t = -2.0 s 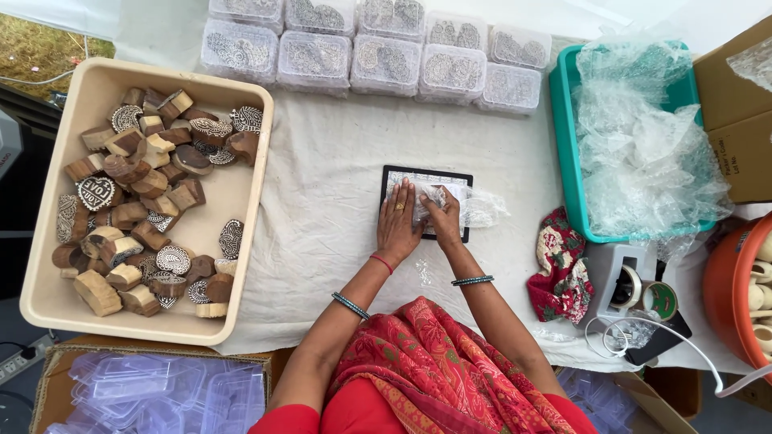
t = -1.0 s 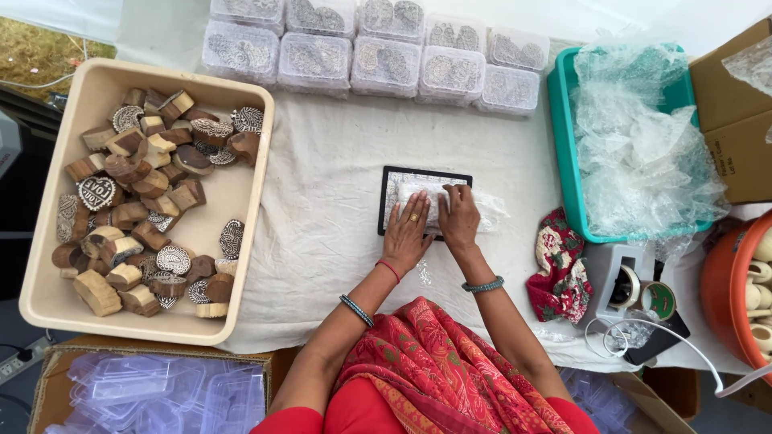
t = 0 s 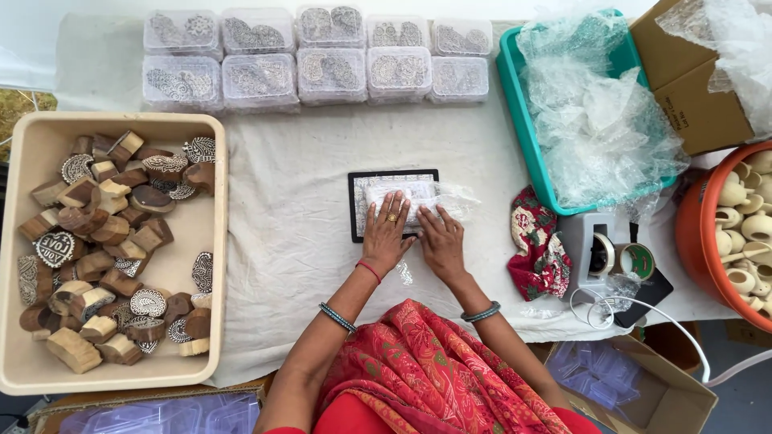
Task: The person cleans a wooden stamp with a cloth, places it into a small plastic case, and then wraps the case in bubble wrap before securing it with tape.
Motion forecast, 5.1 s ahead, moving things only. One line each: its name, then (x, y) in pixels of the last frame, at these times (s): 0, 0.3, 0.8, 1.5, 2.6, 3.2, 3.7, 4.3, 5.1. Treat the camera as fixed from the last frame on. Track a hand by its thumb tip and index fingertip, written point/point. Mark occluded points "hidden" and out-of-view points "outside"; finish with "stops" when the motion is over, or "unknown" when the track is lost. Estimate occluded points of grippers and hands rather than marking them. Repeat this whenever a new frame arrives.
sheet of bubble wrap: (417, 203) (417, 203) (409, 201) (417, 203) (407, 202) (407, 201) (402, 202) stops
left hand: (414, 237)/(407, 200) (415, 240)/(410, 202) (414, 242)/(409, 201) (411, 243)/(411, 201) (409, 244)/(410, 200) (407, 245)/(412, 201) (405, 244)/(412, 201) (403, 246)/(411, 202) (403, 218)/(409, 191)
right hand: (420, 232)/(418, 212) (436, 216)/(444, 201) (435, 202)/(432, 189) (467, 208)/(477, 203) (430, 197)/(451, 198) (435, 188)/(445, 187) (425, 194)/(430, 188) (424, 193)/(421, 190) (408, 213)/(409, 195)

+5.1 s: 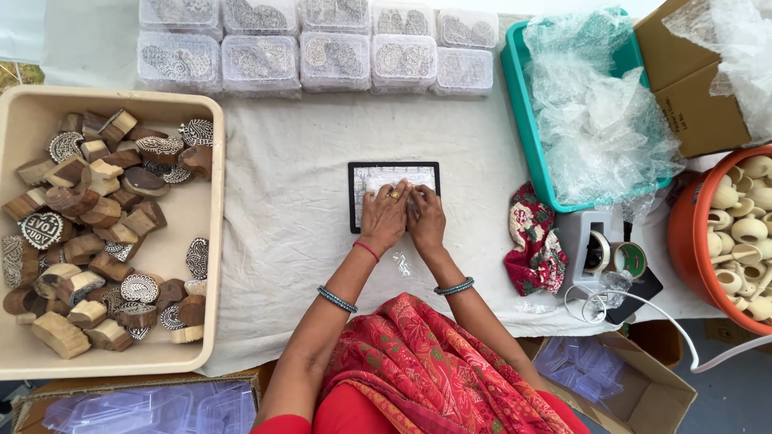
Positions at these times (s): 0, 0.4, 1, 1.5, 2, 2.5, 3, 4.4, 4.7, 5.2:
left hand: (404, 212)/(411, 184) (398, 195)/(396, 170) (405, 181)/(400, 179) (399, 209)/(408, 188) (403, 206)/(409, 190) (394, 209)/(398, 192) (389, 211)/(406, 187) (392, 216)/(400, 193) (395, 215)/(394, 192) (389, 215)/(393, 189)
right hand: (409, 206)/(412, 188) (402, 225)/(404, 199) (407, 231)/(403, 204) (409, 235)/(403, 204) (423, 196)/(421, 185) (415, 205)/(409, 186) (412, 207)/(406, 181) (423, 192)/(415, 174) (457, 253)/(450, 249) unknown

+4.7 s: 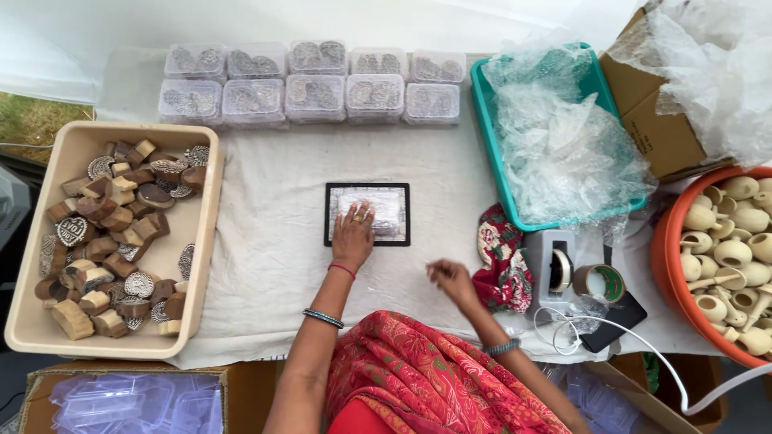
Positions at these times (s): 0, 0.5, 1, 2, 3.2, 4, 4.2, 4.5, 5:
strip of clear tape: hidden hidden hidden hidden hidden (566, 311) (566, 323) (563, 320) (524, 360)

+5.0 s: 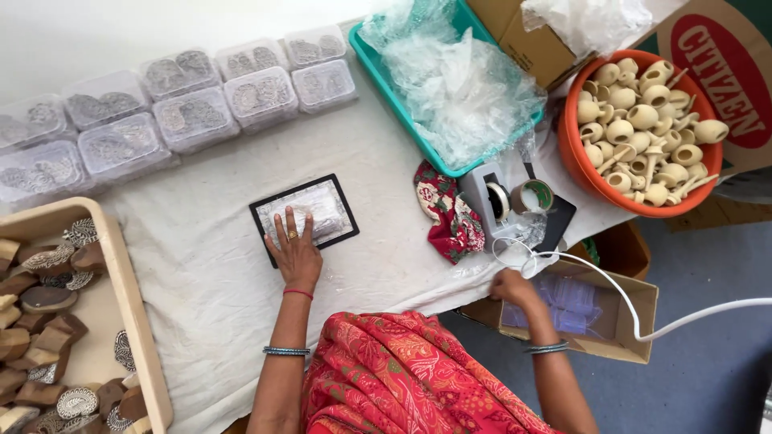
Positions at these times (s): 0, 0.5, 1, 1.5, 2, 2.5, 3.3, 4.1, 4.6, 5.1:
strip of clear tape: (491, 291) (335, 222) (311, 213) (310, 214) (313, 213) (334, 205) hidden hidden hidden hidden
left hand: (309, 247)/(309, 215) (313, 249)/(314, 216) (315, 253)/(315, 215) (312, 251)/(313, 217) (308, 252)/(311, 217) (316, 248)/(312, 219) (295, 231)/(290, 229) (313, 237)/(278, 213) (311, 220)/(284, 194) (293, 212)/(284, 194)
right hand: (490, 289)/(492, 288) (334, 221)/(345, 223) (309, 215)/(318, 211) (314, 215)/(320, 211) (317, 215)/(323, 208) (341, 200)/(359, 195) (353, 217)/(340, 200) (326, 230)/(324, 183) stops

